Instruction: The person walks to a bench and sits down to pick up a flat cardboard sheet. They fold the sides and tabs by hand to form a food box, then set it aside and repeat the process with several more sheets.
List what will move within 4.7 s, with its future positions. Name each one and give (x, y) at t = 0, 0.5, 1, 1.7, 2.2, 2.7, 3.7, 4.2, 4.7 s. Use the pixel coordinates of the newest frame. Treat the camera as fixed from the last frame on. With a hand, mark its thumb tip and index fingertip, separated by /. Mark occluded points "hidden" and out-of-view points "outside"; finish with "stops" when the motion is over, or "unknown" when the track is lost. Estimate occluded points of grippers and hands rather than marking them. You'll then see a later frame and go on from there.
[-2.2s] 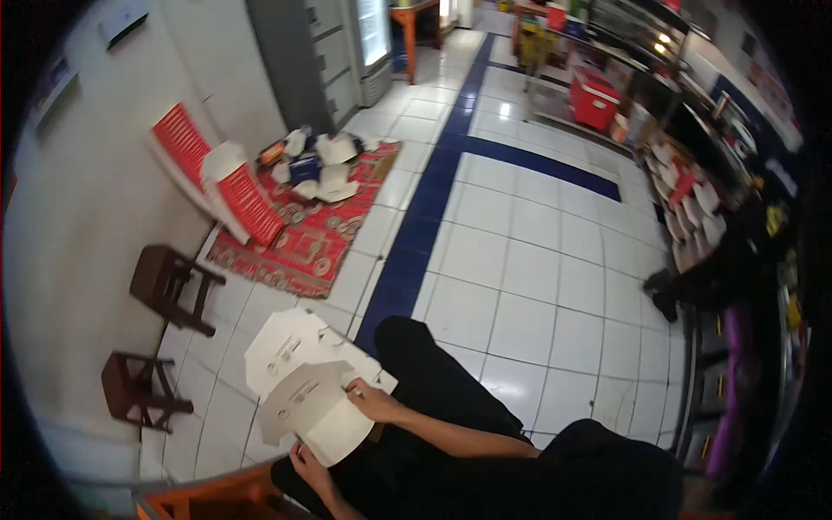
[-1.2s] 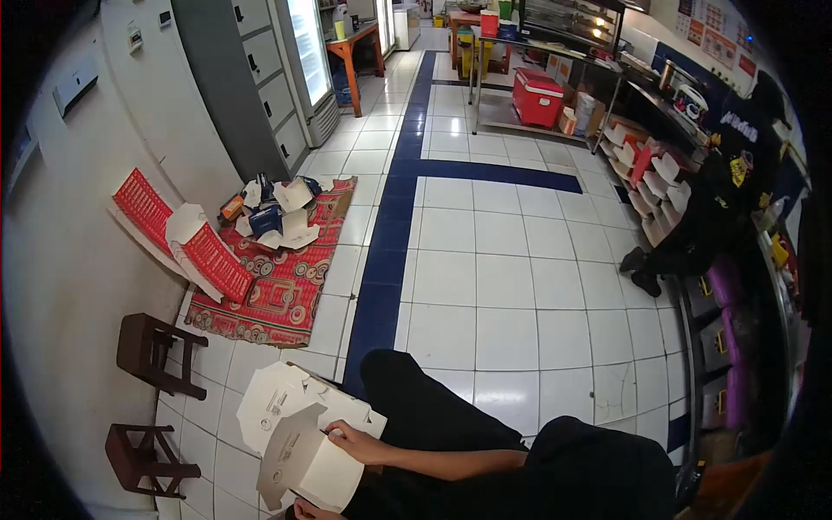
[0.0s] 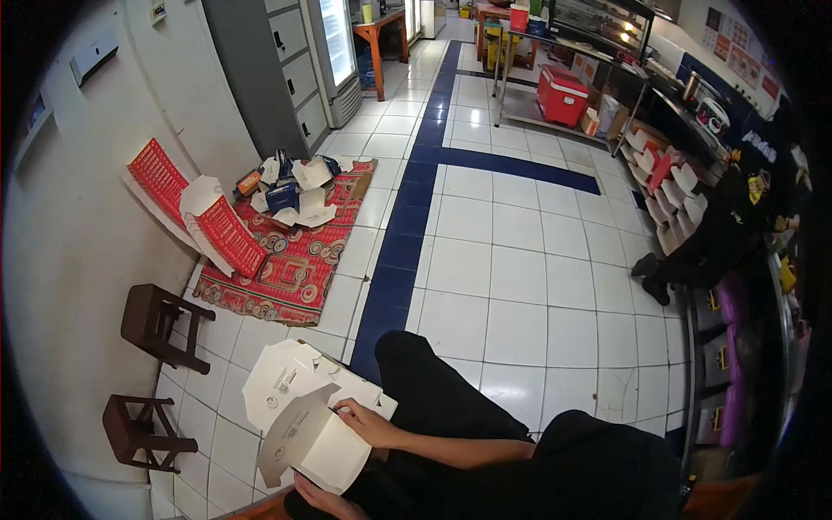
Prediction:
white and navy cardboard food box: (315, 442) (318, 448) (325, 441) (325, 448) (321, 449) (321, 441) (323, 429) (306, 232) (311, 148)
white and navy cardboard food box: (291, 374) (291, 374) (291, 374) (291, 374) (291, 374) (291, 374) (291, 374) (291, 374) (317, 395)
left hand: (299, 477)/(299, 466) (304, 472)/(306, 463) (307, 472)/(311, 465) (307, 476)/(311, 468) (305, 477)/(312, 468) (309, 463)/(310, 453) (291, 477)/(307, 465) unknown
right hand: (340, 413)/(337, 408) (340, 417)/(335, 407) (350, 412)/(339, 403) (352, 423)/(336, 409) (352, 426)/(334, 409) (351, 419)/(334, 406) (348, 414)/(334, 401) unknown

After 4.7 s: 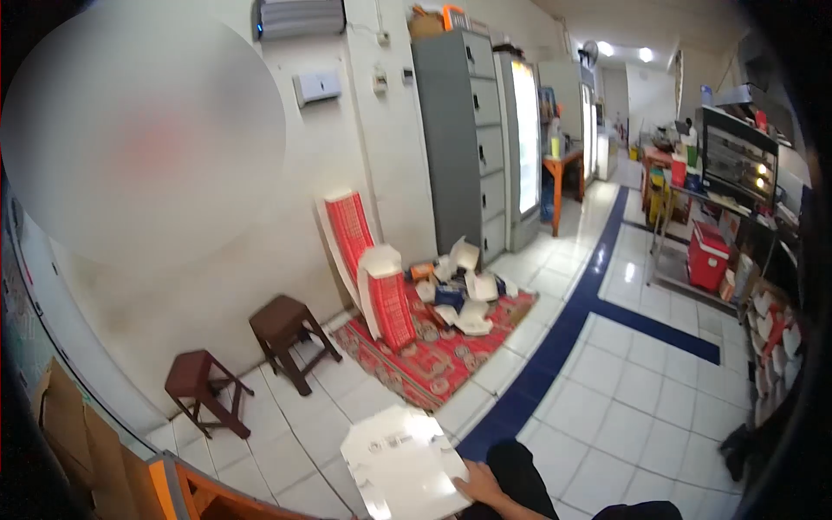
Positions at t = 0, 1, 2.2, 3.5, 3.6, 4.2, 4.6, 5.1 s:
left hand: (369, 516)/(357, 514) (387, 512)/(363, 505) (382, 512)/(368, 502) outside/(384, 500) outside/(388, 499) (438, 479)/(435, 485) (437, 481)/(440, 481) (437, 493)/(434, 480)
right hand: (452, 481)/(461, 462) (464, 466)/(471, 466) (464, 461)/(466, 460) (444, 497)/(437, 474) (449, 498)/(440, 475) (461, 497)/(458, 475) (458, 495)/(455, 485) (446, 489)/(451, 479)

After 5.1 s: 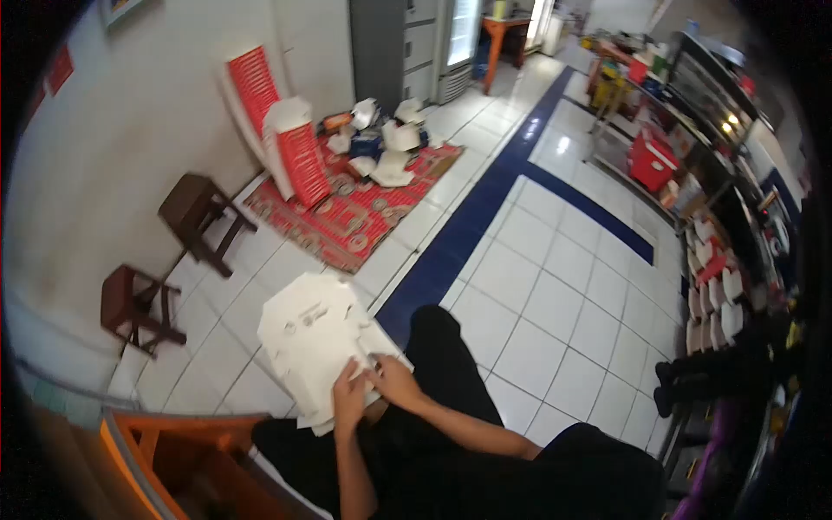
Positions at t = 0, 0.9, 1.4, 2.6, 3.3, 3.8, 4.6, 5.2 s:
white and navy cardboard food box: (320, 348) (296, 347) (290, 344) (342, 349) (336, 355) (330, 355) (329, 358) (313, 366)
left hand: (360, 376)/(355, 360) (290, 382)/(293, 382) (291, 366)/(294, 369) (303, 381)/(305, 380) (316, 391)/(306, 385) (319, 389)/(304, 385) (366, 365)/(364, 373) (343, 364)/(350, 369)
right hand: (369, 369)/(373, 357) (375, 352)/(369, 342) (348, 413)/(342, 404) (342, 410)/(339, 398) (342, 373)/(339, 347) (351, 324)/(360, 324) (363, 355)/(372, 355) (358, 368)/(365, 363)

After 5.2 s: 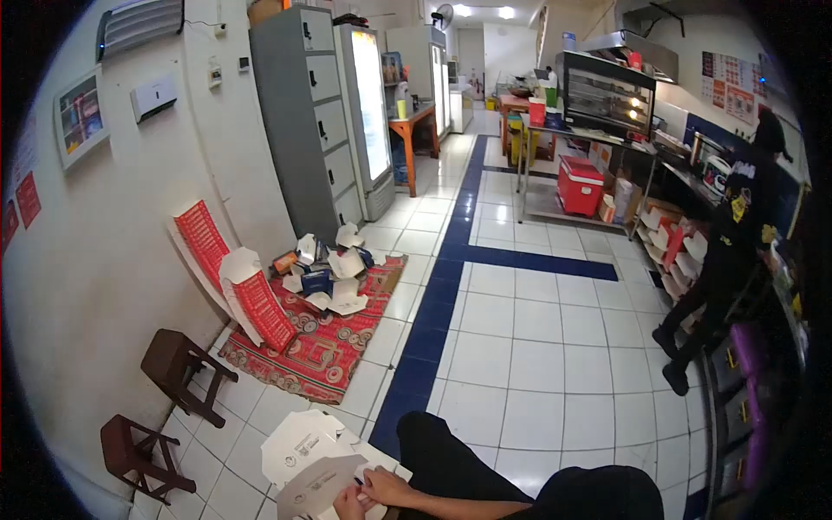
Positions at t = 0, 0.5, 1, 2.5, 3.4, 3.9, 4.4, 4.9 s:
white and navy cardboard food box: (325, 494) (333, 498) (330, 490) (341, 246) stops
white and navy cardboard food box: (307, 443) (307, 443) (307, 443) (335, 469) stops
left hand: (350, 486)/(357, 489) outside outside outside outside/(324, 511) (345, 489)/(334, 488) (361, 484)/(363, 480) (372, 486)/(373, 480)
right hand: (363, 486)/(369, 480) (388, 515)/(384, 506) (382, 506)/(380, 500) (384, 466)/(385, 450) (378, 482)/(361, 473) (389, 484)/(365, 479) (384, 480)/(389, 475) (377, 487)/(372, 478)

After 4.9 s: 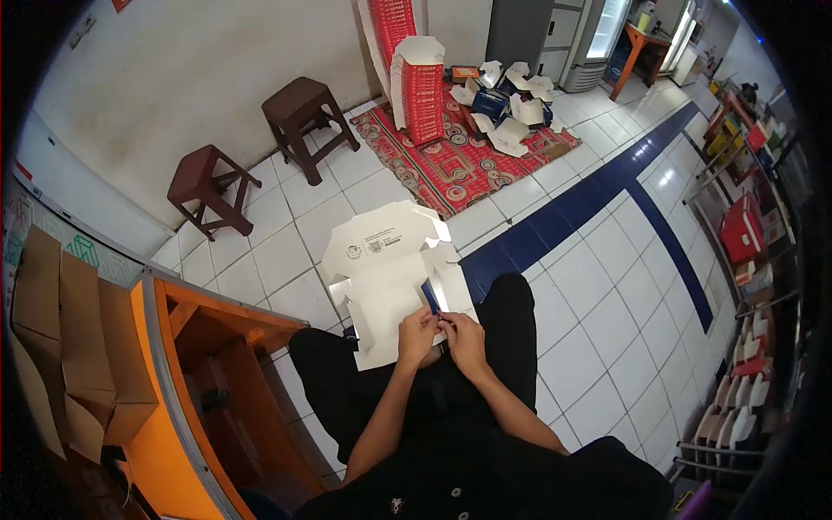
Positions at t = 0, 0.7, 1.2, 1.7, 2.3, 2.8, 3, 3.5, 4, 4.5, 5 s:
white and navy cardboard food box: (395, 282) (397, 277) (390, 282) (371, 273) (395, 277) (391, 291) (397, 286) (431, 295) (437, 296) (442, 298) (410, 302)
left hand: (434, 318)/(438, 312) (361, 307)/(368, 310) (381, 311)/(378, 311) (384, 300)/(381, 302) (394, 309)/(402, 311) (359, 312)/(362, 311) (364, 305)/(366, 308) (388, 317)/(384, 311) (392, 323)/(389, 316) (400, 325)/(392, 315) (377, 322)/(372, 317)
right hand: (442, 323)/(444, 311) (458, 304)/(458, 295) (456, 306)/(458, 293) (407, 338)/(417, 336) (408, 338)/(417, 329) (412, 339)/(413, 335) (408, 341)/(408, 336) (403, 337)/(406, 328) (406, 334)/(407, 321) (404, 335)/(403, 326) (417, 317)/(418, 299)

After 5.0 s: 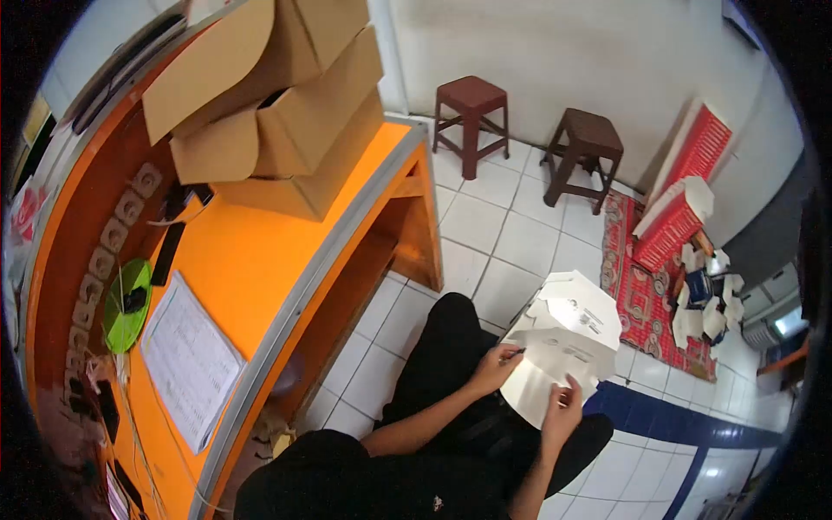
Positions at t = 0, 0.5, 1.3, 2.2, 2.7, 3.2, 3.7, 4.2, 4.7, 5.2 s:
white and navy cardboard food box: (556, 370) (550, 371) (548, 364) (549, 371) (556, 367) (557, 371) (741, 270) hidden hidden hidden
white and navy cardboard food box: (569, 307) (569, 307) (569, 307) (569, 307) (569, 307) (569, 307) (546, 338) stops
left hand: (520, 356)/(518, 349) (523, 358)/(519, 351) (551, 390)/(537, 393) (486, 385)/(501, 371) (506, 380)/(500, 375) (488, 339)/(480, 307) (501, 351)/(501, 331) (510, 360)/(511, 338) (516, 355)/(512, 334) (509, 371)/(529, 358)
right hand: (556, 387)/(568, 377) (587, 387)/(589, 385) (565, 386)/(564, 390) (528, 424)/(541, 418) (534, 415)/(541, 420) (555, 424)/(562, 422) (611, 364)/(629, 364) (574, 405)/(581, 407) (597, 403)/(600, 405) (551, 409)/(556, 391)

